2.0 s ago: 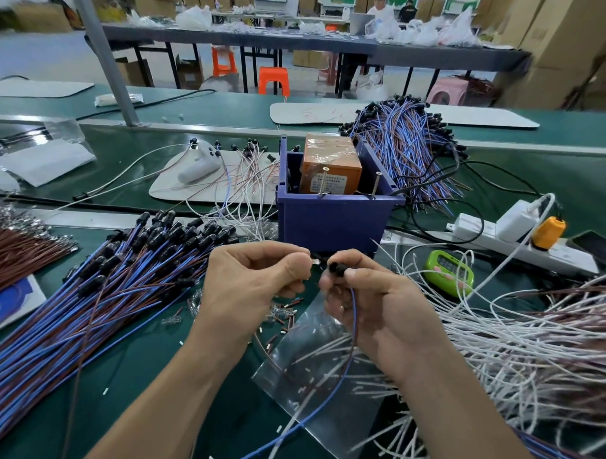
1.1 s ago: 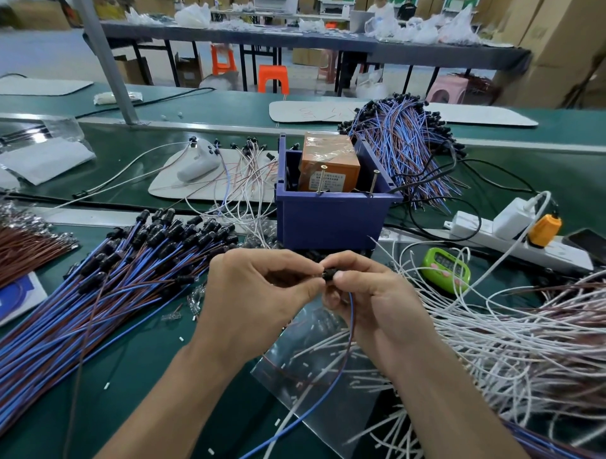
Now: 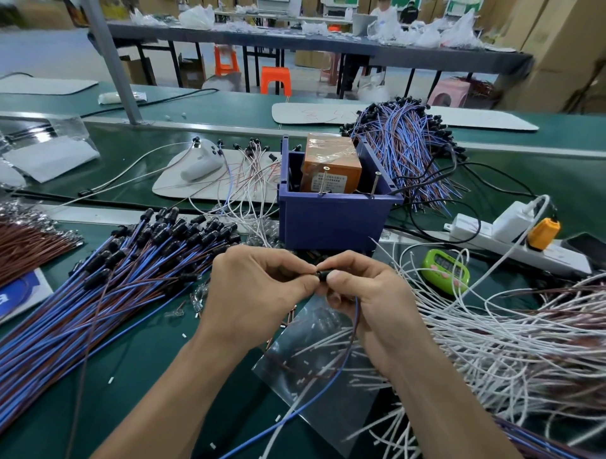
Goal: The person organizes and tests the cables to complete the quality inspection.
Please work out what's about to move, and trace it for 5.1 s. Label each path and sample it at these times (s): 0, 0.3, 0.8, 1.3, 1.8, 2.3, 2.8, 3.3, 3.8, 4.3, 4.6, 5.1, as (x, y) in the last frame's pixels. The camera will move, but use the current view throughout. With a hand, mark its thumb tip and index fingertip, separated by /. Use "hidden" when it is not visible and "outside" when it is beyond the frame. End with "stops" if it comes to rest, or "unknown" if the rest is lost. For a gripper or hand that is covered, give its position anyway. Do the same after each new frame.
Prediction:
black socket with blue and brown wires: (324, 276) (345, 266) (343, 273) (332, 274) (327, 274) (328, 275) (347, 264) (339, 273) (333, 272) (330, 272) stops
small clear bulb: hidden (325, 269) (337, 274) hidden hidden hidden (322, 260) (333, 273) hidden hidden hidden hidden
left hand: (318, 279)/(317, 269) (322, 274)/(323, 262) (331, 280)/(336, 265) (326, 282)/(328, 266) (326, 279)/(325, 261) (325, 281)/(323, 263) (321, 267)/(318, 249) (335, 282)/(335, 268) (332, 274)/(328, 269) (329, 274)/(325, 259) (330, 278)/(328, 259) (329, 286)/(329, 269)
right hand: (322, 279)/(318, 270) (345, 272)/(334, 263) (346, 279)/(332, 270) (328, 280)/(320, 269) (323, 279)/(319, 268) (326, 281)/(319, 270) (348, 264)/(332, 261) (338, 274)/(325, 271) (327, 275)/(322, 267) (329, 277)/(324, 265) (325, 278)/(322, 266) (326, 279)/(318, 268)

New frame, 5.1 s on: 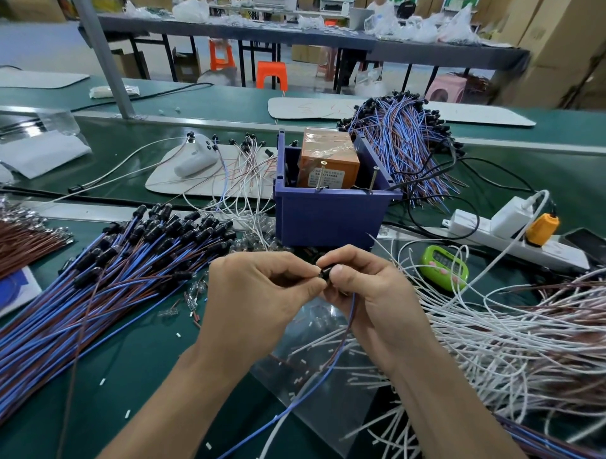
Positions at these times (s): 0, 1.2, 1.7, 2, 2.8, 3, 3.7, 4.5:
black socket with blue and brown wires: (327, 273) (354, 266) (341, 269) (335, 269) (331, 262) (330, 263) (339, 263) (333, 265)
small clear bulb: hidden (343, 264) (336, 268) hidden hidden hidden (330, 262) hidden
left hand: (327, 283)/(327, 266) (338, 268)/(340, 255) (339, 271)/(346, 253) (333, 278)/(332, 261) (328, 265)/(332, 253) (324, 261)/(326, 252) (328, 263)/(331, 253) (327, 267)/(334, 258)
right hand: (323, 276)/(316, 265) (349, 263)/(342, 257) (339, 268)/(334, 263) (334, 267)/(332, 261) (331, 258)/(329, 257) stops

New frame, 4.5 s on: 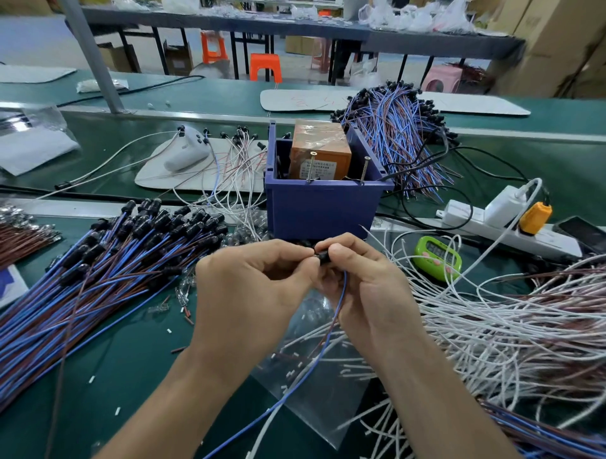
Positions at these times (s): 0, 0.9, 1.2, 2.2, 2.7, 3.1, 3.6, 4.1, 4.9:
black socket with blue and brown wires: (324, 256) (322, 252) (321, 253) (315, 257) (313, 259) (348, 240) (332, 257) (327, 258) (320, 256)
small clear bulb: hidden (313, 251) (312, 253) hidden hidden (302, 243) (325, 258) (321, 259) hidden
left hand: (317, 259)/(323, 250) (309, 251)/(309, 245) (311, 255)/(311, 241) (310, 258)/(307, 247) (305, 259)/(307, 250) (300, 248)/(297, 241) (320, 258)/(322, 248) (317, 261)/(322, 247) (318, 254)/(319, 239)
right hand: (324, 251)/(317, 250) (328, 250)/(316, 242) (326, 251)/(317, 243) (318, 254)/(314, 248) (317, 257)/(313, 251) (349, 241)/(341, 237) (327, 253)/(315, 251) (326, 256)/(315, 252) (321, 252)/(314, 249)

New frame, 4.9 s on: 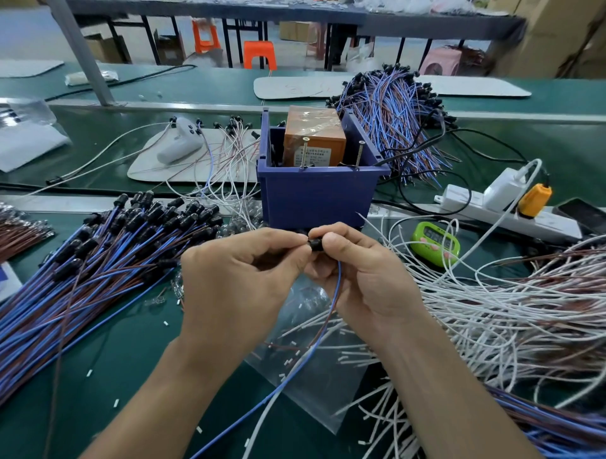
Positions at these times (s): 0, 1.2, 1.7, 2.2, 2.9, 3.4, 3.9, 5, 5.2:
black socket with blue and brown wires: (316, 244) (338, 236) (329, 243) (322, 242) (325, 243) (317, 243) (308, 249) stops
left hand: (313, 242)/(314, 226) (323, 248)/(313, 224) (320, 242)/(323, 222) (323, 237)/(323, 244) (318, 231)/(320, 234) (308, 230)/(308, 230) (297, 237)/(303, 241) (299, 236)/(305, 235) (303, 241)/(307, 239)
right hand: (317, 240)/(309, 237) (338, 236)/(334, 227) (331, 243)/(332, 232) (325, 248)/(327, 236) (329, 250)/(327, 238) (316, 255)/(318, 239) (312, 255)/(309, 242) (315, 257)/(310, 242) (317, 254)/(314, 240)

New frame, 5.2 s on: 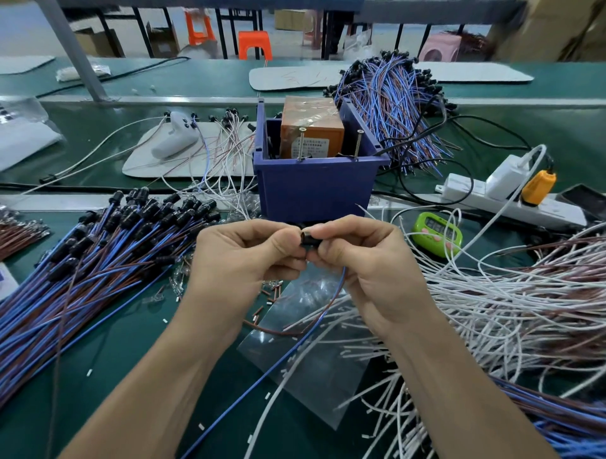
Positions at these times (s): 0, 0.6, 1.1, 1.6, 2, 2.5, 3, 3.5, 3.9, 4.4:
black socket with blue and brown wires: (311, 241) (311, 245) (311, 257) (309, 263) (302, 265) (301, 266) (337, 229) (348, 235) (335, 258) (348, 247)
small clear bulb: hidden hidden hidden hidden hidden hidden (290, 231) (305, 242) (301, 241) (311, 248)
left hand: (301, 235)/(305, 233) (301, 246)/(304, 266) (303, 256)/(303, 272) (307, 261)/(307, 272) (307, 272)/(294, 288) (309, 274)/(293, 283) (287, 238)/(286, 246) (298, 242)/(300, 257) (293, 242)/(296, 254) (312, 249)/(307, 263)
right hand: (316, 248)/(312, 234) (308, 254)/(305, 232) (308, 265)/(301, 248) (306, 267)/(300, 252) (304, 273)/(297, 255) (302, 273)/(296, 254) (335, 246)/(341, 224) (350, 231)/(328, 217) (332, 254)/(303, 225) (351, 248)/(332, 231)

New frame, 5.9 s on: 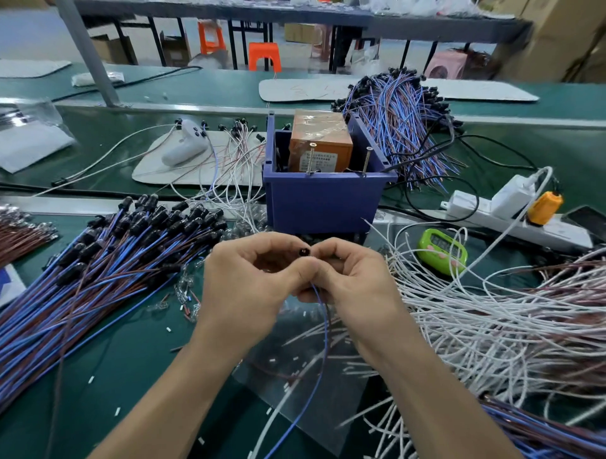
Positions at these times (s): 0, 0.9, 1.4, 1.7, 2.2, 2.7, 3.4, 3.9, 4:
left hand: (320, 263)/(311, 252) (319, 252)/(308, 240) (319, 247)/(298, 246) (299, 251)/(305, 240) (297, 252)/(308, 238) (296, 260)/(305, 251) (295, 260)/(304, 254) (292, 258)/(301, 256) (289, 260)/(300, 256)
right hand: (302, 261)/(300, 266) (300, 253)/(294, 241) (294, 274)/(285, 256) (302, 272)/(290, 257) (308, 276)/(296, 268) (304, 281)/(289, 274) (303, 284)/(286, 276) (304, 281)/(284, 271) (303, 278)/(283, 270)

